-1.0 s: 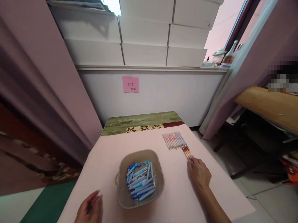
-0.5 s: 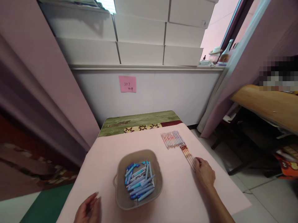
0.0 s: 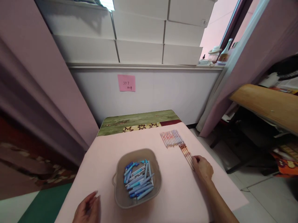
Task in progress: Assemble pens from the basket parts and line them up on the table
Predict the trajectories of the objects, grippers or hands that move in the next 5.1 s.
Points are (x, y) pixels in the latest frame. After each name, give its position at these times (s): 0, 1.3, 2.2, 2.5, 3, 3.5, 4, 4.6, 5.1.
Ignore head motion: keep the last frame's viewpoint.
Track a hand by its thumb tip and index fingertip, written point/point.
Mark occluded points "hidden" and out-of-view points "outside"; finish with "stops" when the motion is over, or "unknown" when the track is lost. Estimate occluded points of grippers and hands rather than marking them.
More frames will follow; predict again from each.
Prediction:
right hand: (194, 157)/(194, 159) (188, 160)/(194, 155) (188, 160)/(190, 162) (188, 159)/(190, 162) (181, 157)/(185, 159) (149, 174)/(148, 175) (147, 181)/(144, 184) (134, 172)/(131, 175) (151, 167)/(148, 167)

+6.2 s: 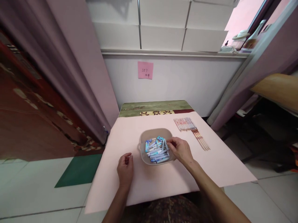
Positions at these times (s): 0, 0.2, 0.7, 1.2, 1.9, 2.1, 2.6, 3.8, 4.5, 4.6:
light blue pen top: hidden hidden (160, 137) (159, 134) (136, 141) (141, 142) (138, 142) (133, 147) (137, 146) (135, 146)
left hand: (131, 156)/(131, 154) (132, 156)/(131, 154) (132, 155)/(130, 153) (138, 140)/(137, 139) (136, 141)/(138, 140) (141, 143)/(143, 141) (138, 142)/(139, 141) (134, 147)/(135, 145) (137, 146)/(139, 144) (136, 146)/(137, 144)
right hand: (169, 143)/(167, 143) (171, 145)/(168, 145) (159, 144)/(160, 143) (163, 138)/(162, 137) (169, 130)/(168, 132) (167, 132)/(165, 133) (158, 135)/(158, 136) (153, 140)/(153, 139) (149, 140)/(150, 137) (153, 137)/(154, 135)

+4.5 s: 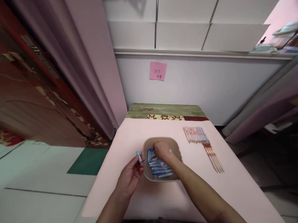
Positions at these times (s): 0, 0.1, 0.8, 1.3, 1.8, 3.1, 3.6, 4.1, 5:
light blue pen top: (139, 157) (137, 157) (141, 154) (138, 156) (138, 156) (160, 160) (146, 156) (140, 157) (158, 158)
left hand: (140, 157)/(142, 155) (138, 157)/(140, 155) (142, 156)/(143, 153) (139, 158)/(140, 155) (139, 158)/(140, 156) (163, 162)/(162, 159) (147, 158)/(148, 156) (142, 160)/(142, 157) (156, 157)/(157, 156)
right hand: (154, 149)/(156, 145) (158, 146)/(159, 144) (166, 149)/(164, 150) (156, 150)/(153, 150) (153, 150)/(153, 150) (167, 166)/(164, 165) (172, 150)/(171, 150) (160, 153)/(161, 149) (165, 163)/(163, 163)

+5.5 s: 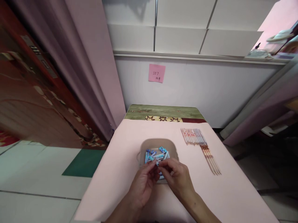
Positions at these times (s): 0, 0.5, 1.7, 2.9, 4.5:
light blue pen top: (154, 161) (145, 158) (134, 158) (139, 162) (137, 161)
left hand: (156, 162)/(156, 161) (145, 160)/(147, 159) (133, 161)/(135, 158) (140, 167)/(141, 163) (140, 164)/(142, 161)
right hand: (162, 168)/(159, 167) (167, 159)/(168, 162) (157, 157)/(157, 154) (160, 151)/(160, 151) (165, 153)/(165, 155)

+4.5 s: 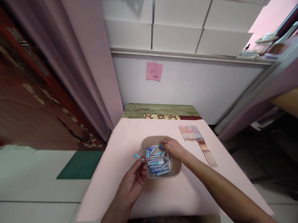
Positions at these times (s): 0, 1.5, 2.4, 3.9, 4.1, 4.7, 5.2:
light blue pen top: (139, 157) (145, 161) (157, 175) (152, 169) (154, 171) (159, 174) (159, 174)
light blue pen barrel: hidden (161, 165) (175, 180) (182, 188) (182, 191) (179, 188) (179, 189)
white pen refill: hidden (193, 175) (195, 191) (169, 178) (167, 180) hidden hidden
left hand: (142, 161)/(144, 157) (150, 164)/(150, 159) (162, 179)/(162, 173) (158, 173)/(158, 169) (161, 175)/(161, 171) (168, 177)/(165, 173) (169, 180)/(167, 174)
right hand: (165, 149)/(165, 152) (188, 173)/(182, 169) (188, 191)/(180, 178) (184, 192)/(182, 190) (183, 195)/(181, 194) (183, 192)/(179, 190) (181, 192)/(178, 188)

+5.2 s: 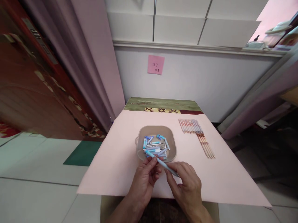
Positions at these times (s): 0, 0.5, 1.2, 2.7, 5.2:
light blue pen top: (150, 154) (151, 156) (148, 155) (151, 153) (178, 142)
light blue pen barrel: (168, 168) (167, 168) (165, 166) (167, 166) (183, 153)
left hand: (159, 159)/(158, 156) (158, 160)/(158, 157) (156, 159)/(156, 156) (159, 156)/(160, 157) (155, 134)/(158, 133)
right hand: (170, 170)/(166, 167) (168, 172)/(168, 164) (169, 170)/(169, 171) (167, 168)/(166, 165) (186, 159)/(182, 159)

